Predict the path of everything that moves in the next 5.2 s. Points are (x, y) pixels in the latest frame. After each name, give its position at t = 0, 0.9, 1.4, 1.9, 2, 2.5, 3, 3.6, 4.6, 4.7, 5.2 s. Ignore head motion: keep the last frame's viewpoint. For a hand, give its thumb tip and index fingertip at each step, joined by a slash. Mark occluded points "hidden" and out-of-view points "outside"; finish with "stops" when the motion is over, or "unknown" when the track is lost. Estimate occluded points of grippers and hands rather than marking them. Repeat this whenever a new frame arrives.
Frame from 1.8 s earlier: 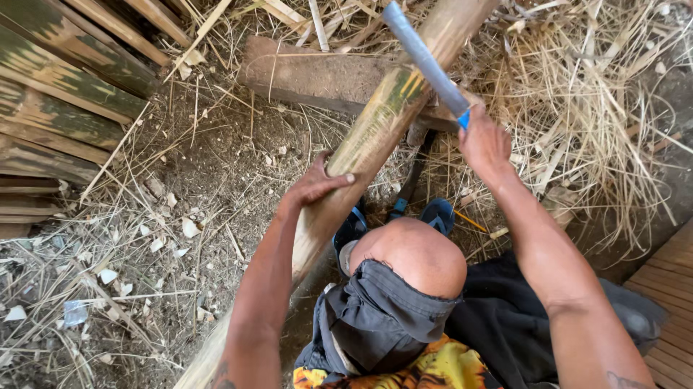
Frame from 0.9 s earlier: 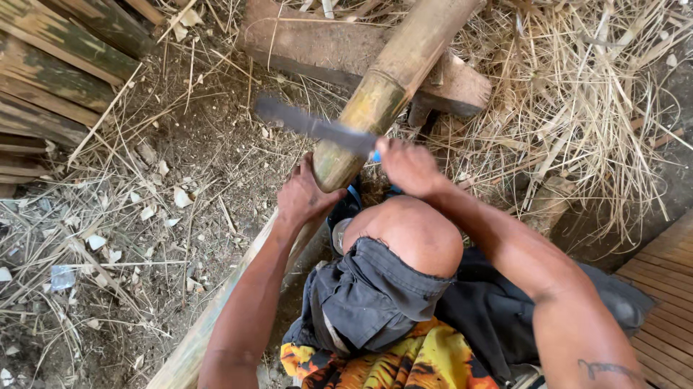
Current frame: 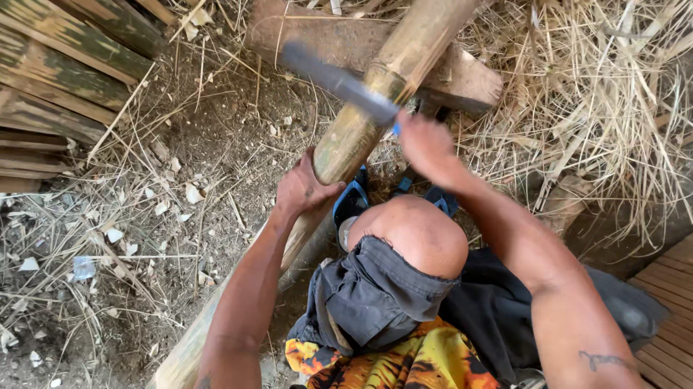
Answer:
machete with blue handle: (353, 93) (361, 84) (351, 129) (356, 99) (342, 147) (414, 49) (406, 56) (358, 87) (349, 99) (343, 131) (345, 114)
right hand: (408, 134)/(412, 121) (414, 123)/(418, 115) (419, 135)/(414, 131) (417, 134)/(416, 121) (410, 141)/(407, 135) (456, 89)/(457, 72) (444, 107)/(455, 93) (414, 125)/(415, 111) (417, 129)/(412, 119) (411, 134)/(407, 127) (412, 133)/(414, 128)

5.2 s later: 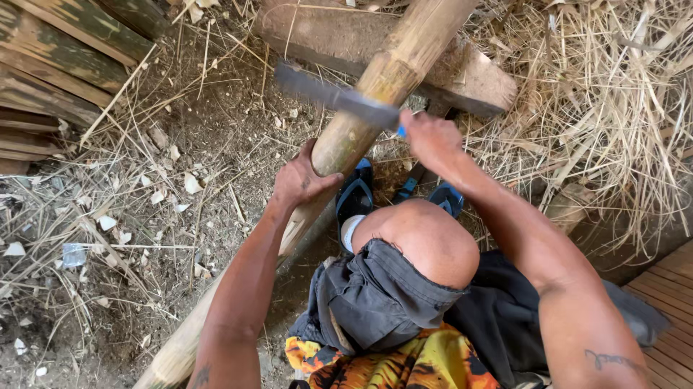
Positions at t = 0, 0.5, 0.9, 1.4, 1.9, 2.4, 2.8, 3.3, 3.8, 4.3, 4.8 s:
machete with blue handle: (351, 104) (386, 56) (472, 33) (385, 59) (393, 50) (362, 98) (425, 34) (393, 49) (365, 48) (364, 52) (374, 58)
long bamboo pole: (327, 164) (329, 165) (332, 162) (343, 159) (343, 160) (342, 160) (340, 161) (332, 157) (337, 149) (331, 153) (335, 157)
left hand: (339, 180)/(312, 141) (339, 179)/(310, 141) (343, 180)/(311, 140) (353, 185)/(318, 143) (355, 184)/(320, 140) (355, 184)/(318, 141) (352, 181)/(319, 141) (308, 126)/(298, 110) (349, 143)/(327, 118) (344, 170)/(312, 122) (346, 177)/(315, 132)
right hand: (417, 126)/(420, 120) (436, 99)/(438, 93) (466, 88)/(475, 79) (435, 108)/(437, 94) (453, 100)/(449, 78) (429, 118)/(423, 110) (482, 93)/(482, 69) (427, 106)/(443, 86) (388, 110)/(414, 97) (394, 113)/(416, 96) (419, 103)/(432, 87)

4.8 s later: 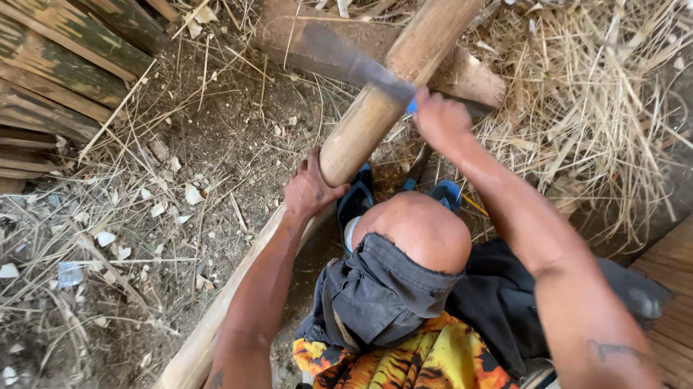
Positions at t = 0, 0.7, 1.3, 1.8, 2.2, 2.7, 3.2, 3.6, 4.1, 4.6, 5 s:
machete with blue handle: (370, 72) (336, 118) (421, 37) (418, 43) (350, 93) (351, 78) (386, 57) (407, 45) (367, 69) (417, 48) (443, 41)
long bamboo pole: (335, 170) (328, 169) (328, 170) (325, 170) (325, 176) (323, 178) (320, 176) (318, 175) stops
left hand: (347, 189)/(314, 146) (340, 187)/(310, 148) (341, 184)/(311, 147) (338, 186)/(309, 147) (328, 173)/(308, 156) (335, 200)/(303, 150) (332, 193)/(301, 153) (330, 192)/(302, 151) stops
right hand: (416, 115)/(428, 99) (391, 146)/(397, 135) (440, 82)/(446, 75) (438, 86)/(446, 83) (389, 141)/(407, 123) (385, 131)/(408, 115) (418, 110)/(429, 101) (429, 96)/(436, 93) (409, 118)/(419, 108) (438, 98)/(446, 88) (445, 92)/(455, 80)

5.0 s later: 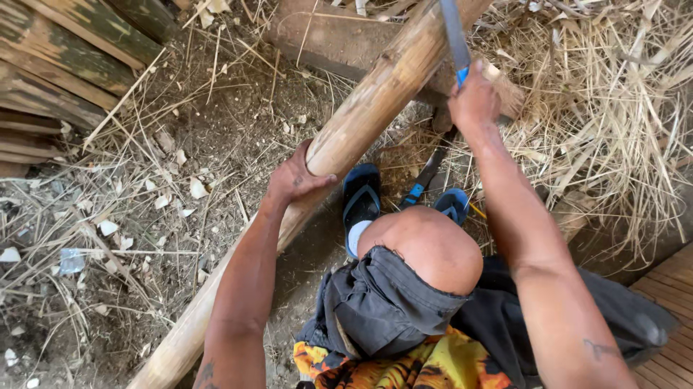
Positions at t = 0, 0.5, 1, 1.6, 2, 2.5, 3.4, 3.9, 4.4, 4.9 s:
machete with blue handle: (456, 38) (445, 60) (389, 82) (358, 109) (347, 147) (407, 67) (420, 76) (460, 36) (463, 41) (496, 44)
long bamboo pole: (323, 163) (333, 176) (338, 174) (344, 171) (339, 173) (342, 172) (341, 150) (323, 134) (337, 148) (386, 174)
left hand: (335, 181)/(310, 138) (345, 195)/(315, 153) (350, 192)/(322, 153) (353, 196)/(321, 154) (349, 193)/(318, 148) (353, 192)/(322, 149) (359, 165)/(326, 115) (423, 86)/(392, 14) (388, 116)/(358, 74) (377, 146)/(378, 149)
right hand: (456, 90)/(466, 78) (457, 119)/(468, 109) (430, 137)/(436, 122) (427, 145)/(428, 130) (412, 152)/(415, 145) (449, 129)/(451, 115) (459, 131)/(468, 121) (475, 108)/(494, 100) (477, 112)/(493, 108) (477, 102)/(501, 107)

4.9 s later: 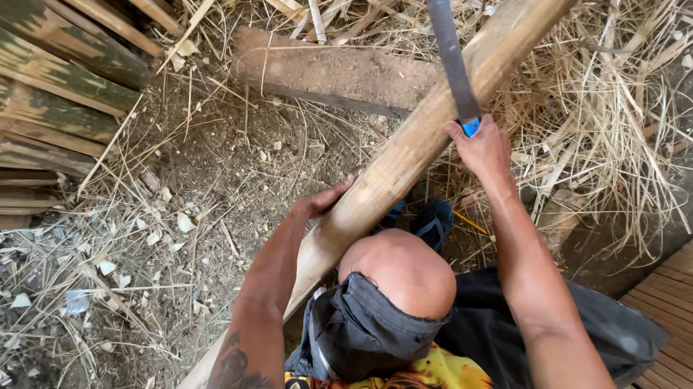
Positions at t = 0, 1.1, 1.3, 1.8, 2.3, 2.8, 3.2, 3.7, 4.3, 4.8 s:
machete with blue handle: (455, 68) (319, 140) (334, 127) (396, 102) (363, 99) (341, 109) (323, 131) (371, 101) (330, 141) (333, 169)
long bamboo pole: (366, 203) (290, 238) (275, 239) (304, 215) (300, 219) (295, 215) stops
left hand: (354, 177)/(359, 176) (331, 206)/(314, 165) (341, 231)/(317, 173) (305, 242)/(288, 194) (309, 240)/(275, 196) (305, 238)/(272, 195) (307, 240)/(272, 197) (307, 238)/(270, 197) (310, 232)/(273, 191) (309, 230)/(273, 190)
right hand: (444, 126)/(471, 127) (349, 189)/(373, 171) (358, 179)/(383, 162) (426, 161)/(445, 142) (397, 153)/(414, 138) (384, 162)/(397, 144) (385, 165)/(389, 151) (424, 134)/(425, 120) (396, 168)/(398, 164) (402, 175)/(405, 170)

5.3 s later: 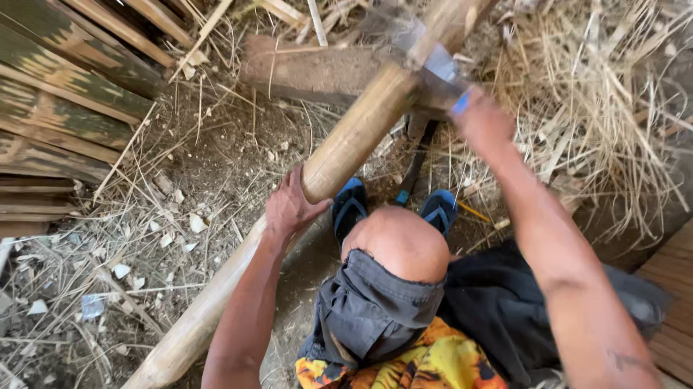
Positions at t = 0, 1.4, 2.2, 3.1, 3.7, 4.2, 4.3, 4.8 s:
machete with blue handle: (424, 56) (385, 106) (376, 121) (472, 47) (389, 79) (476, 39) (429, 51) (378, 104)
long bamboo pole: (317, 184) (341, 170) (347, 178) (341, 176) (332, 180) (333, 179) (337, 176) (339, 177)
left hand: (329, 202)/(295, 162) (355, 190)/(320, 152) (355, 200)/(331, 152) (352, 197)/(329, 152) (343, 195)/(320, 152) (346, 198)/(320, 150) stops
right hand: (454, 107)/(478, 97) (415, 140)/(441, 132) (419, 157)/(432, 152) (505, 99)/(517, 96) (438, 127)/(442, 117) (496, 87)/(501, 77) (466, 109)/(472, 95) (440, 136)/(436, 124)

